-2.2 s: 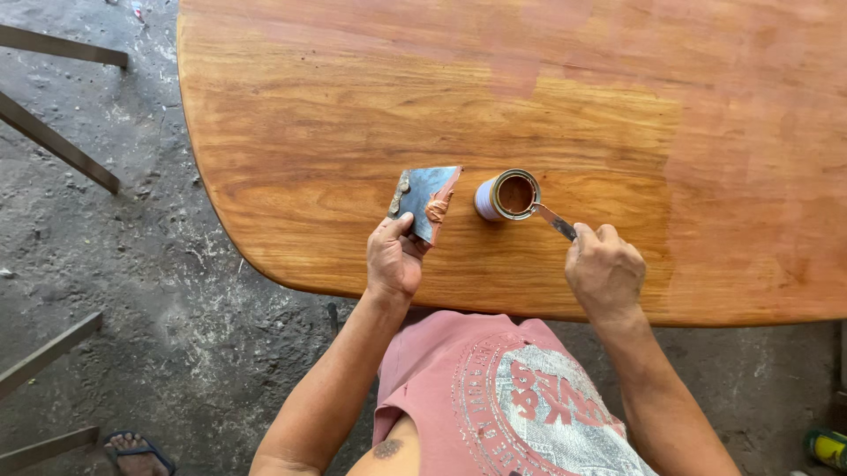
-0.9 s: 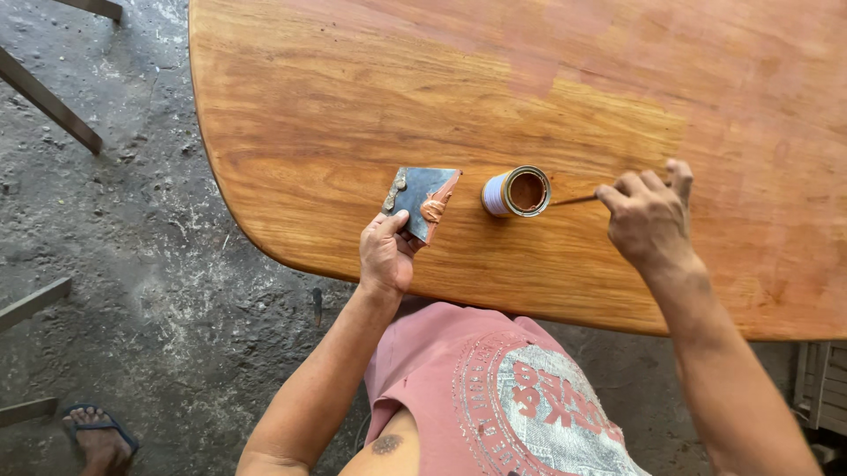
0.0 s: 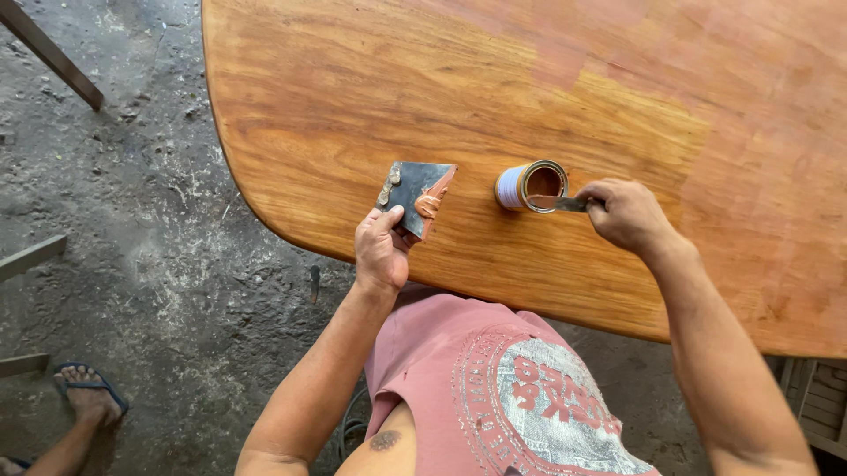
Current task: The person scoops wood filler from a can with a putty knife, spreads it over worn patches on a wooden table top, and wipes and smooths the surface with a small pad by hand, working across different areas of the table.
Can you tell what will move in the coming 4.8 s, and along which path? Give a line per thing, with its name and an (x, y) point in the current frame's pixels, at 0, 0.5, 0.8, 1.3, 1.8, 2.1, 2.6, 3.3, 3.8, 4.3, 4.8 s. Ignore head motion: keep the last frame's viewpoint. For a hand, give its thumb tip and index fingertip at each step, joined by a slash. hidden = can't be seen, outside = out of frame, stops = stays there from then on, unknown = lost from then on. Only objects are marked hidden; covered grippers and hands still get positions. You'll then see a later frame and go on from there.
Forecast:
open yellow can of wood filler: (532, 186) (532, 186) (532, 186) (532, 186) (532, 186) (532, 186) (526, 190) (418, 121) stops
narrow metal putty knife: (569, 204) (577, 224) (588, 224) (583, 218) (574, 227) (558, 215) (534, 176) (418, 96) (431, 124) stops
wide flat metal scraper: (417, 196) (425, 196) (425, 195) (419, 200) (409, 198) (411, 198) (385, 200) (371, 244) (489, 266) (654, 213) (661, 99)
left hand: (396, 207)/(399, 203) (407, 203)/(410, 200) (406, 202)/(411, 197) (403, 210)/(407, 204) (391, 207)/(394, 203) (392, 206)/(397, 201) (368, 210)/(372, 202) (342, 251)/(356, 238) (478, 262)/(480, 259) (502, 199)/(483, 173) (506, 204)/(481, 175)
right hand: (592, 204)/(579, 199) (590, 245)/(577, 224) (602, 243)/(591, 225) (599, 231)/(589, 215) (589, 254)/(576, 231) (580, 251)/(570, 228) (517, 214)/(542, 180) (414, 144)/(432, 79) (485, 279)/(473, 256) (668, 214)/(660, 194) (645, 111)/(648, 92)

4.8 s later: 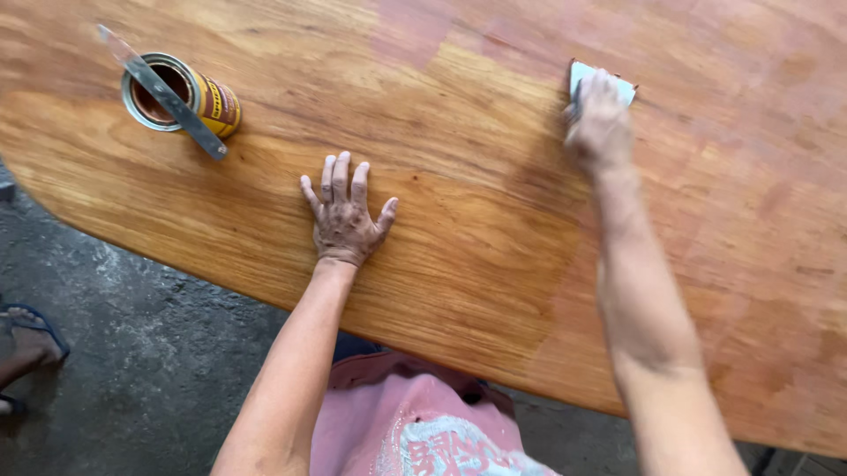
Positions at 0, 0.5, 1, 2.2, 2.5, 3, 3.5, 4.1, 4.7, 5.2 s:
wide flat metal scraper: (598, 87) (622, 57) (517, 215) (503, 374) (553, 288) (525, 379) (532, 384) (531, 354) (612, 87) (665, 51)
left hand: (395, 201)/(363, 164) (397, 202)/(364, 164) (406, 189)/(372, 150) (402, 235)/(364, 204) (400, 236)/(359, 205) (394, 236)/(359, 206) (390, 235)/(355, 205) (390, 241)/(353, 210) (395, 257)/(359, 226) (397, 256)/(362, 227)
right hand: (577, 103)/(583, 78) (633, 53)/(618, 52) (530, 225)/(517, 211) (508, 393)/(491, 371) (562, 291)/(547, 283) (526, 391)/(516, 368) (534, 399)/(523, 378) (548, 358)/(519, 340) (612, 95)/(597, 81) (664, 51)/(652, 49)

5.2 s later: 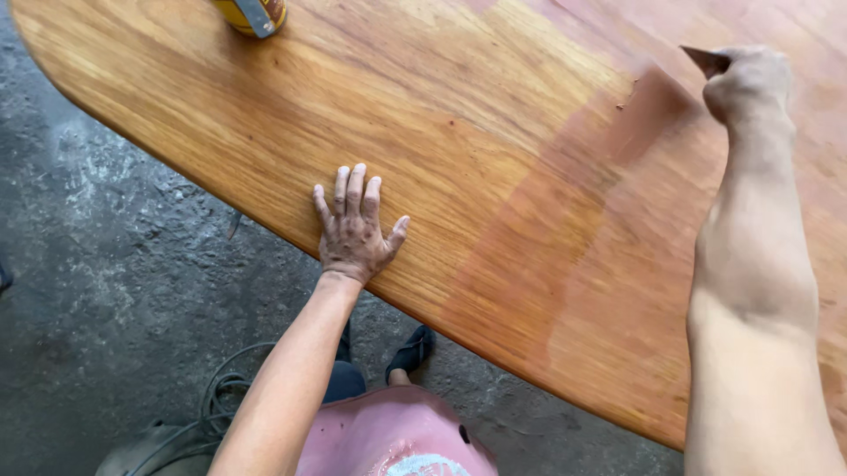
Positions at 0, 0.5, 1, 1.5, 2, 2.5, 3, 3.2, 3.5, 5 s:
wide flat metal scraper: (707, 61) (539, 239) (636, 226) (649, 129) (528, 369) (549, 296) (621, 180) (531, 312) (642, 234) (671, 388)
left hand: (405, 220)/(376, 181) (402, 212)/(372, 172) (406, 209)/(375, 169) (401, 215)/(371, 175) (397, 202)/(370, 163) (397, 200)/(372, 161) (398, 201)/(372, 160) (400, 201)/(371, 160) (394, 200)/(368, 159) (376, 188)/(349, 149)
right hand: (706, 59)/(694, 58) (539, 247)/(535, 230) (631, 207)/(622, 217) (653, 130)/(633, 113) (549, 379)/(534, 358) (542, 300)/(551, 282) (639, 187)/(620, 176) (539, 318)/(527, 298) (648, 230)/(632, 235) (685, 412)/(675, 394)

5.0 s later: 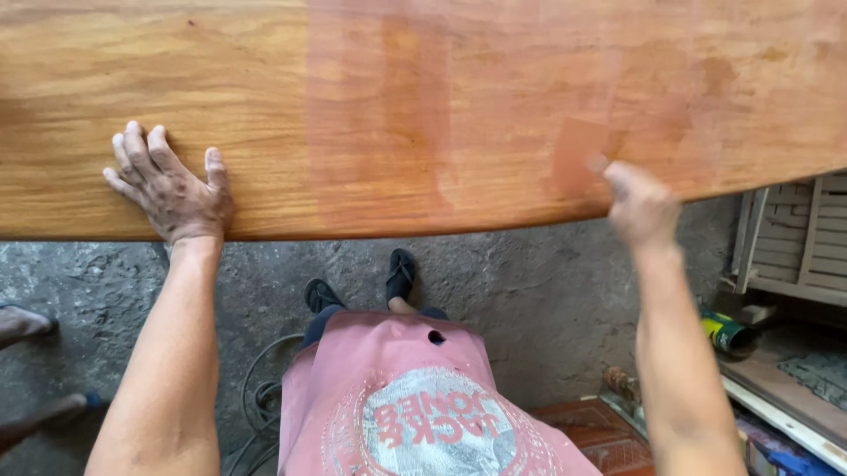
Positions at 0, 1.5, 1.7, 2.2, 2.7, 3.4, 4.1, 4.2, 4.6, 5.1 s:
wide flat metal scraper: (600, 165) (360, 230) (389, 228) (392, 70) outside outside outside outside outside outside
left hand: (214, 149)/(156, 126) (275, 163)/(237, 117) (208, 224)/(178, 179) (83, 110)/outside (126, 125)/(22, 119) (133, 127)/(31, 122) (134, 120)/(32, 116) (136, 123)/(36, 119) (142, 119)/(42, 116) (144, 119)/(46, 115)
right hand: (620, 178)/(604, 168) (374, 231)/(373, 218) (397, 234)/(392, 206) (398, 75)/(390, 46) outside outside outside outside outside outside

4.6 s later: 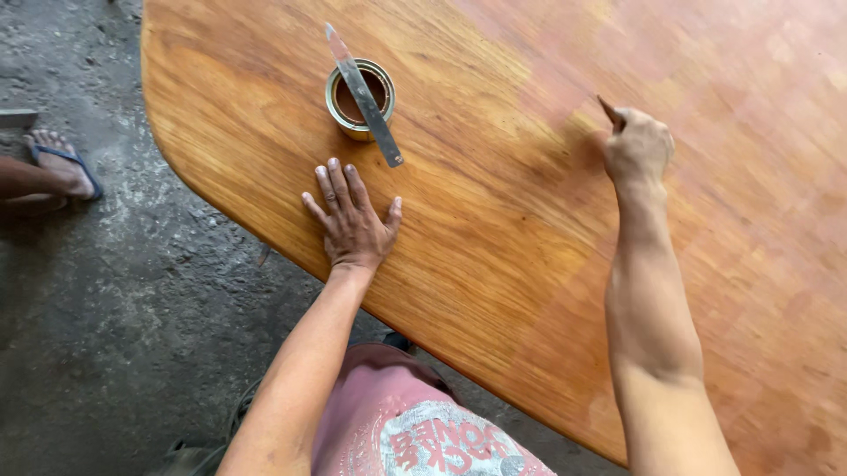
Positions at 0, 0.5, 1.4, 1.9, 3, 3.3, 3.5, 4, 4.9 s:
narrow metal putty knife: (364, 97) (364, 97) (364, 97) (364, 97) (415, 109) (404, 117) (419, 137) (434, 151) (382, 158)
wide flat metal scraper: (610, 112) (560, 112) (538, 373) (442, 303) (253, 131) (282, 127) (291, 126) (322, 100) (380, 118)
left hand: (398, 201)/(346, 165) (399, 201)/(348, 165) (378, 285)/(371, 243) (390, 302)/(390, 260) (231, 133)/(240, 131) (261, 129)/(270, 132) (269, 129)/(277, 134) (304, 106)/(310, 108) (349, 115)/(356, 115)
right hand: (598, 132)/(590, 126) (565, 123)/(565, 117) (545, 378)/(545, 368) (455, 307)/(455, 301) (466, 128)/(468, 124) (439, 125)/(443, 136) (449, 151)/(457, 152) (469, 178)/(474, 173) (401, 203)/(407, 176)

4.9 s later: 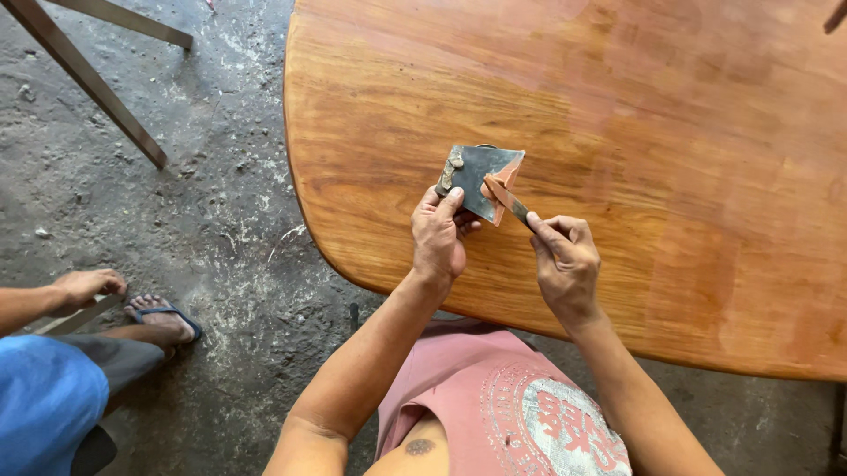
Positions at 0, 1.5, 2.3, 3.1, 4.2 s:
open yellow can of wood filler: (479, 174) (479, 174) (474, 169) (471, 122) (471, 122)
narrow metal putty knife: (517, 209) (492, 185) (486, 183) (483, 134) (483, 134)
wide flat metal scraper: (480, 181) (447, 261) (589, 306) (590, 100) (423, 24)
left hand: (455, 189)/(460, 187) (424, 253)/(433, 257) (462, 194)/(476, 190) (400, 134)/(372, 118) (415, 151)/(384, 131)
right hand: (532, 236)/(532, 215) (496, 239)/(506, 216) (602, 311)/(598, 288) (599, 99)/(596, 86) (445, 30)/(430, 30)

